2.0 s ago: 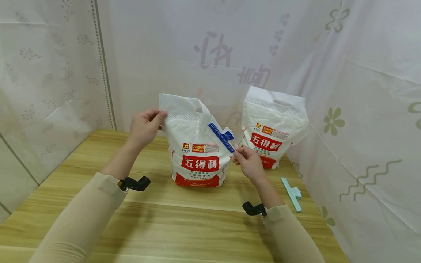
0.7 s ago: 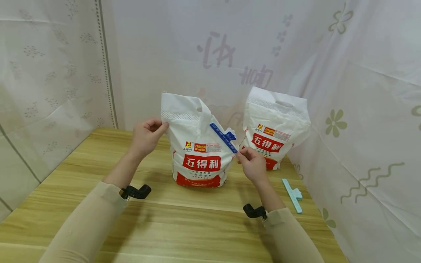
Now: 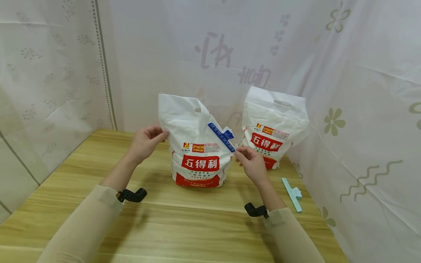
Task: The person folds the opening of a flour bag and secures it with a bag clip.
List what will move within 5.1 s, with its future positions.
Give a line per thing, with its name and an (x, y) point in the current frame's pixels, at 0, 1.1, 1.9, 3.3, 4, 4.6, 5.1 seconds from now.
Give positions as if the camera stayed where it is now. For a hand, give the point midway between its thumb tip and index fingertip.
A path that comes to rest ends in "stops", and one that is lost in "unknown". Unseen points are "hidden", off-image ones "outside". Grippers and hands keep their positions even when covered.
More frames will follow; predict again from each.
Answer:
white flour bag with dark blue clip: (197, 145) (198, 144) (197, 145) (197, 144) (189, 140) (176, 133) (167, 128)
left hand: (176, 133) (178, 148) (186, 158) (188, 161) (180, 156) (167, 149) (158, 145)
right hand: (243, 152) (241, 158) (229, 162) (228, 171) (220, 167) (207, 159) (199, 152)

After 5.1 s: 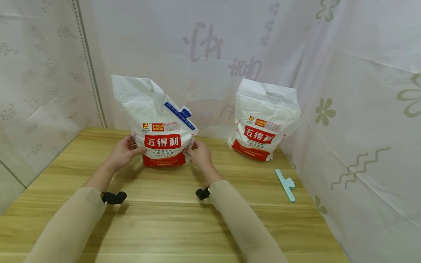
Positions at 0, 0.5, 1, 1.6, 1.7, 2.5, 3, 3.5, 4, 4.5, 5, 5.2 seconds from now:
white flour bag with dark blue clip: (158, 124) (151, 120) (143, 115) (139, 112) stops
left hand: (150, 142) (142, 140) (135, 135) (130, 132) (130, 132) (131, 144) (170, 156) (202, 152) (235, 149) (244, 133) (246, 125) (245, 124)
right hand: (192, 148) (185, 143) (180, 140) (177, 140) (177, 141) (187, 146) (211, 153) (257, 148) (284, 145) (290, 141) (281, 138) (281, 137)

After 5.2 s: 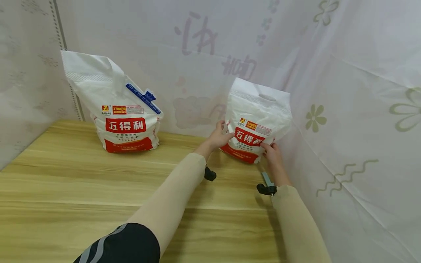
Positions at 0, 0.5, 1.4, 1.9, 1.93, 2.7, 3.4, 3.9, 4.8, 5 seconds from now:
white flour bag with red label: (256, 122) (255, 123) (243, 127) (227, 130) (226, 131) (209, 135) (198, 138) (192, 139) stops
left hand: (236, 126) (236, 127) (228, 139) (213, 143) (212, 143) (195, 149) (182, 153) (177, 155) (162, 133) (155, 94)
right hand: (271, 140) (271, 142) (260, 146) (247, 149) (246, 149) (232, 156) (223, 159) (217, 161) (217, 157) (228, 145)

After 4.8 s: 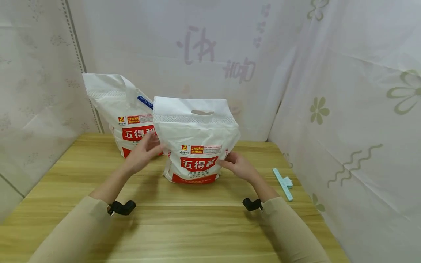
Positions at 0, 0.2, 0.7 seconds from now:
left hand: (171, 136) (162, 102) (221, 104)
right hand: (225, 156) (234, 144) (239, 136)

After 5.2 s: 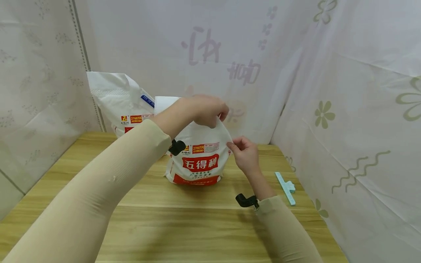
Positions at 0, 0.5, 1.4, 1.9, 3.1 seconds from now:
left hand: (224, 123) (224, 125) (220, 124) (222, 126) (214, 113)
right hand: (236, 144) (227, 132) (226, 136) (229, 140) (234, 144)

